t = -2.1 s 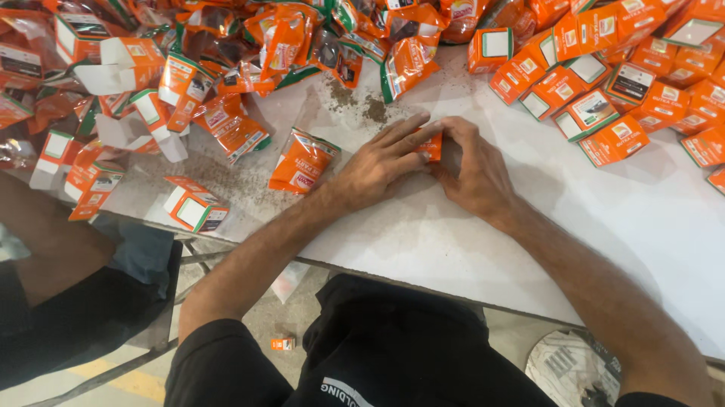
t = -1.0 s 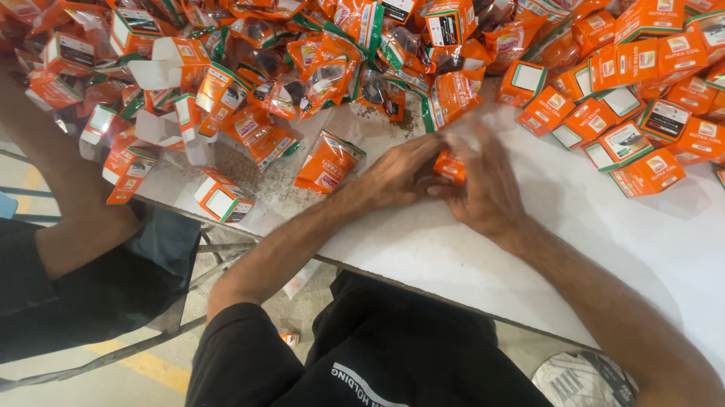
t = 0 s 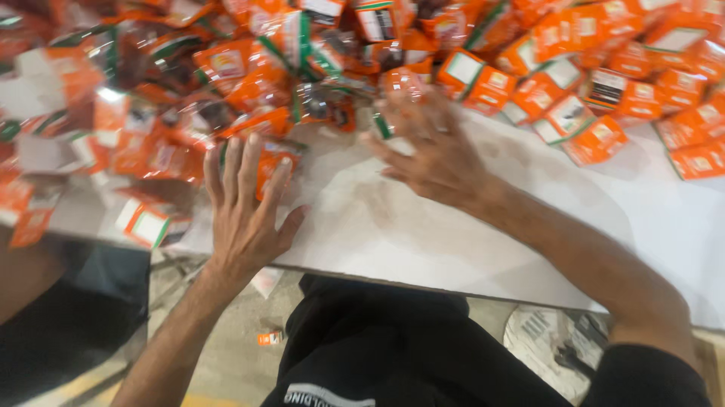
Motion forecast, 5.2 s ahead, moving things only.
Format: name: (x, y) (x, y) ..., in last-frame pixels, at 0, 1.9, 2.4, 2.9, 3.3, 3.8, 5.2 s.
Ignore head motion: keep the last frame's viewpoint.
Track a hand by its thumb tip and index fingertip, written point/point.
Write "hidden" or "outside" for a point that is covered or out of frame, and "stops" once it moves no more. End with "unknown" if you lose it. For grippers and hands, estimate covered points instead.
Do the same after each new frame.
small orange carton: hidden hidden (433, 29) (388, 129) (400, 164) (403, 165) (396, 167)
orange and green plastic pouch: hidden (353, 79) (363, 72) (339, 111) (332, 153) (393, 178) hidden
left hand: (299, 199)/(278, 148) (366, 124)/(365, 69) (365, 96)/(369, 46) (346, 125)/(333, 112) (360, 150)/(327, 120) (391, 192)/(394, 163) (387, 185)/(391, 159)

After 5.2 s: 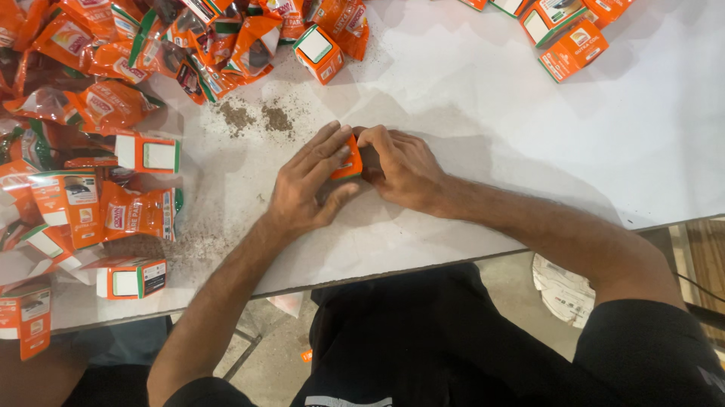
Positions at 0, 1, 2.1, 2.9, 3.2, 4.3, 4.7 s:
small orange carton: (350, 158) (459, 8) stops
small orange carton: hidden (275, 158) (366, 152) (346, 142) (345, 146) (353, 151) (361, 152)
orange and green plastic pouch: (255, 47) (255, 47) (352, 154) (349, 146) (344, 148) hidden hidden
left hand: (352, 178)/(344, 151) (274, 159)/(265, 137) (347, 170)/(342, 142) (339, 133)/(340, 120) (320, 146)/(338, 140) (351, 173)/(346, 164) (350, 178)/(355, 161)
right hand: (362, 172)/(362, 145) (337, 200)/(333, 127) (354, 175)/(348, 138) (356, 170)/(355, 122) (360, 172)/(344, 140) (356, 171)/(354, 122) (367, 167)/(347, 122)

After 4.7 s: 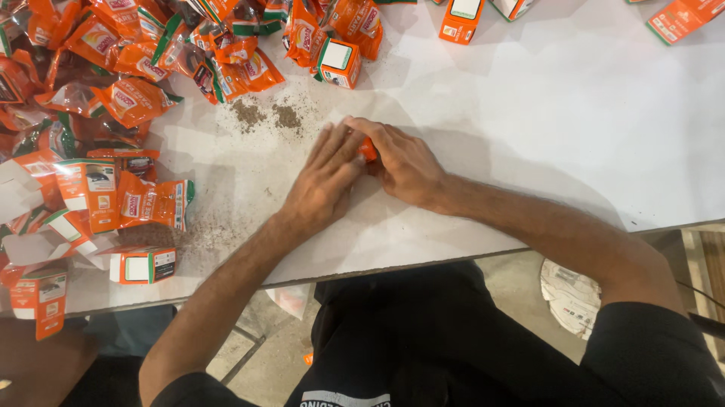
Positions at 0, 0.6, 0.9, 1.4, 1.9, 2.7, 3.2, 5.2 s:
small orange carton: (367, 149) (430, 33) stops
small orange carton: hidden hidden (365, 114) (351, 139) (352, 143) (347, 139) (346, 143) (430, 38)
orange and green plastic pouch: (247, 74) (247, 74) (247, 74) (273, 96) (368, 167) (345, 139) (344, 145) hidden
right hand: (373, 166)/(355, 120) (371, 137)/(375, 85) (370, 138)/(375, 95) (357, 166)/(355, 119) (367, 162)/(355, 128) (358, 170)/(360, 121) (358, 166)/(352, 140) (383, 115)/(428, 36)

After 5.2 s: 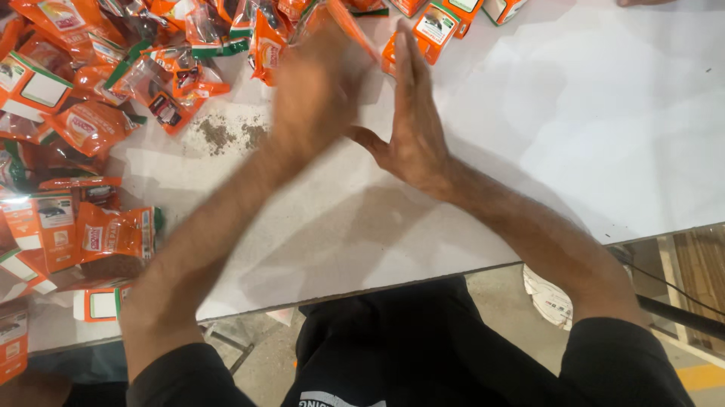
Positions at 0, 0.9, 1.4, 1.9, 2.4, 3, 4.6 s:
small orange carton: (435, 31) (435, 31) (435, 31) (435, 31) (435, 31) (435, 31) (551, 49)
small orange carton: (395, 52) (395, 52) (395, 52) (395, 52) (395, 52) (395, 52) outside
small orange carton: hidden (337, 169) (333, 166) (320, 168) (320, 168) (327, 167) (467, 6)
orange and green plastic pouch: (267, 47) (284, 174) (322, 163) (317, 156) (319, 167) hidden hidden
right hand: (357, 132)/(398, 55) (335, 195)/(334, 150) (338, 194)/(336, 143) (337, 191)/(328, 144) (340, 184)/(325, 155) (347, 181)/(346, 152) (460, 35)/outside

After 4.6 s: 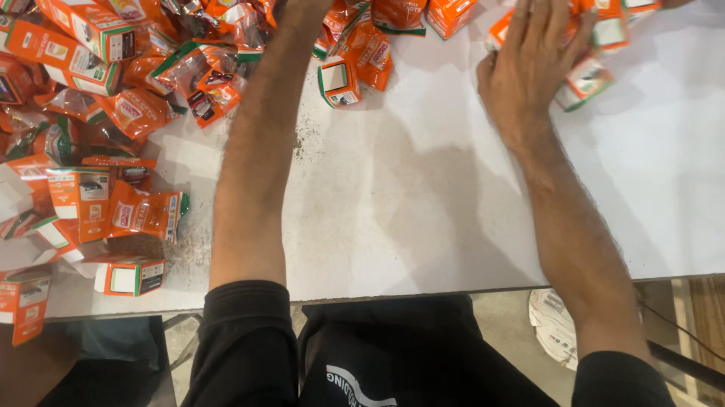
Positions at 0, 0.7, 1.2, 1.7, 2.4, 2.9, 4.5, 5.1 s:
small orange carton: (583, 83) (599, 86) stops
small orange carton: (563, 32) (576, 50) (576, 50) (576, 50) (576, 50) (576, 50) hidden hidden
small orange carton: (504, 34) (512, 47) (512, 47) (512, 47) (512, 47) (512, 47) hidden hidden
small orange carton: hidden (362, 147) (365, 164) (365, 161) (348, 154) (354, 163) (460, 41) (460, 41)
small orange carton: (339, 83) (339, 83) (339, 83) (339, 83) (339, 83) (339, 83) hidden (357, 153)
orange and green plastic pouch: hidden hidden (322, 168) (360, 163) (344, 153) hidden hidden hidden
orange and green plastic pouch: (221, 81) (221, 81) (221, 81) (221, 81) (221, 81) (221, 81) hidden (236, 80)
right hand: (493, 61)/outside (364, 174)/(363, 125) (357, 192)/(361, 148) (365, 186)/(363, 144) (363, 182)/(352, 147) (368, 181)/(369, 162) (378, 154)/(380, 104) (363, 177)/(361, 131)

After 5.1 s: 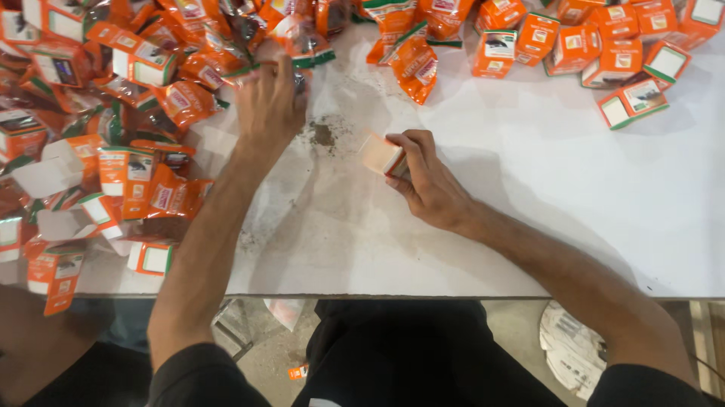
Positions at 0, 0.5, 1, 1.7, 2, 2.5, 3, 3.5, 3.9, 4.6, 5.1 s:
small orange carton: (386, 156) (395, 165) (381, 153) (378, 157) (385, 157) (389, 157) (497, 91) stops
small orange carton: hidden hidden hidden (325, 41) (325, 41) (325, 41) (328, 44) (387, 166) (394, 169) (395, 162) (384, 159)
orange and green plastic pouch: (278, 79) (387, 161) (384, 153) (379, 159) hidden hidden hidden hidden hidden hidden hidden
orange and green plastic pouch: (287, 115) (287, 115) (287, 115) (287, 115) (287, 115) (287, 115) (287, 115) (278, 107) (346, 141) (395, 158) (389, 166)
left hand: (309, 90)/(292, 50) (383, 182)/(385, 158) (379, 153)/(366, 131) (368, 148)/(377, 147) (377, 160)/(388, 137) (387, 184)/(385, 166) (346, 68)/(337, 31) (281, 144)/(297, 118) (325, 159)/(325, 150) (392, 171)/(386, 167) (376, 160)/(372, 147)
right hand: (389, 179)/(392, 135) (404, 180)/(397, 139) (397, 180)/(395, 134) (392, 181)/(386, 144) (396, 178)/(397, 147) (395, 181)/(402, 147) (408, 152)/(435, 98) (382, 194)/(391, 150) (387, 198)/(391, 156) (389, 192)/(391, 155) (388, 195)/(392, 148)

